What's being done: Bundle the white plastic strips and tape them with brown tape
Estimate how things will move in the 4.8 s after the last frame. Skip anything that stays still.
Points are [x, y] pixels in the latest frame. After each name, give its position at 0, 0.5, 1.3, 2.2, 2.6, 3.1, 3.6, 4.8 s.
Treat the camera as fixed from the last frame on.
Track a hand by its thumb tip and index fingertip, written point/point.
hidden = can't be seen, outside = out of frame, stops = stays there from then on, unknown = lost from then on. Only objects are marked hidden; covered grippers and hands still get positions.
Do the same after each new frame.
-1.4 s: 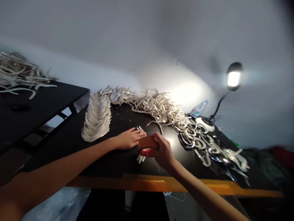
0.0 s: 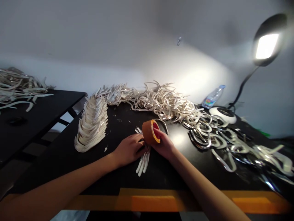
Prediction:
brown tape roll: [151, 133] [149, 147] [145, 156] [158, 142] [149, 131] [147, 132] [147, 131] [154, 132]
small bunch of white plastic strips: [146, 152] [145, 156] [145, 150] [145, 150] [147, 152] [150, 147] [151, 148] [141, 132]
left hand: [148, 149]/[145, 149] [140, 148]/[148, 144] [138, 148]/[148, 141] [140, 149]/[146, 145] [138, 153]/[152, 148] [150, 171]/[160, 155] [153, 182]/[163, 163] [144, 143]/[147, 140]
right hand: [152, 129]/[151, 128] [146, 150]/[144, 140] [139, 160]/[139, 148] [156, 142]/[157, 133] [149, 132]/[149, 124] [146, 133]/[149, 126] [146, 134]/[146, 128] [153, 130]/[151, 130]

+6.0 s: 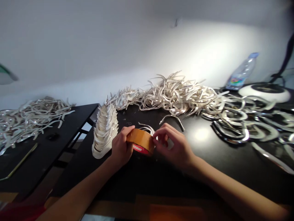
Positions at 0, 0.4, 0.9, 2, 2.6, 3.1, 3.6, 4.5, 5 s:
brown tape roll: [141, 141] [139, 142] [140, 143] [141, 140] [139, 138] [139, 135] [144, 139] [140, 139] [138, 150]
left hand: [130, 138]/[132, 127] [131, 138]/[133, 127] [130, 139]/[134, 127] [130, 136]/[134, 126] [129, 133]/[131, 124] [132, 131]/[132, 124] [137, 134]/[136, 128] [131, 134]/[132, 126] [132, 139]/[132, 128]
right hand: [156, 140]/[154, 139] [154, 147]/[150, 143] [154, 143]/[152, 142] [157, 139]/[157, 141] [165, 129]/[169, 131] [150, 144]/[150, 135] [155, 139]/[152, 140] [154, 143]/[150, 141] [163, 129]/[161, 130]

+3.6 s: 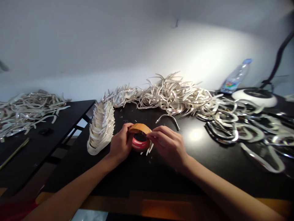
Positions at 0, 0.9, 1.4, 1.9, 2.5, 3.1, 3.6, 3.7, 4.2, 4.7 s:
brown tape roll: [140, 137] [136, 137] [134, 147] [137, 149] [141, 152] [140, 150] [141, 150] [140, 150] [140, 148] [138, 147]
left hand: [134, 131]/[133, 125] [128, 131]/[129, 124] [129, 136]/[129, 126] unknown
right hand: [151, 137]/[148, 138] [150, 141]/[146, 138] [159, 128]/[157, 128] [162, 121]/[163, 124] [151, 144]/[153, 145] [153, 150]/[156, 149] [153, 148]/[154, 148] [153, 146]/[154, 147] [153, 141]/[153, 145] [148, 145]/[147, 145]

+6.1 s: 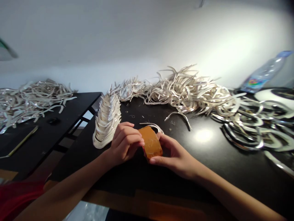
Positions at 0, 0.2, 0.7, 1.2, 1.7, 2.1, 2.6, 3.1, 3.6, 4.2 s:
brown tape roll: [150, 143] [150, 144] [154, 134] [158, 130] [160, 130] [160, 129] [159, 133] [158, 134] [158, 134] [154, 139]
left hand: [142, 142]/[143, 141] [138, 141]/[139, 140] [147, 142]/[145, 139] [146, 137]/[146, 141] [147, 141]/[150, 141] [141, 132]/[139, 141] [145, 140]/[145, 133] [148, 145]/[150, 141] [148, 144]/[155, 142] [147, 149]/[152, 147]
right hand: [150, 163]/[147, 146] [150, 164]/[148, 149] [151, 152]/[153, 142] [154, 144]/[159, 144] [155, 142]/[159, 136] [156, 143]/[159, 133] [154, 147]/[158, 137] [153, 150]/[157, 139] [153, 151]/[158, 139] [151, 156]/[154, 144]

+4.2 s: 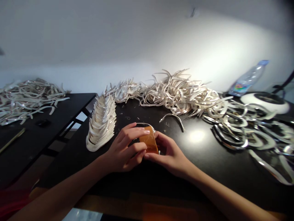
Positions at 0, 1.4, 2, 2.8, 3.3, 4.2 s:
brown tape roll: [148, 141] [153, 136] [148, 140] [142, 135] stops
left hand: [141, 150]/[146, 149] [141, 141]/[146, 140] [140, 139]/[142, 124] [136, 136]/[134, 126] [135, 141]/[133, 123] [135, 140]/[133, 124]
right hand: [145, 158]/[148, 146] [147, 150]/[150, 140] [154, 155]/[150, 138] [153, 143]/[162, 117] [158, 142]/[155, 130] [155, 144]/[160, 134]

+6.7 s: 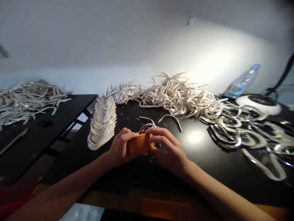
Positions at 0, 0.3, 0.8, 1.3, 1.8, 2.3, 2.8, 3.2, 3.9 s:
right hand: [153, 145]/[149, 144] [152, 146]/[148, 140] [152, 144]/[148, 141] [151, 145]/[154, 147] [152, 144]/[149, 144] [152, 142]/[146, 136] [152, 143]/[147, 139] stops

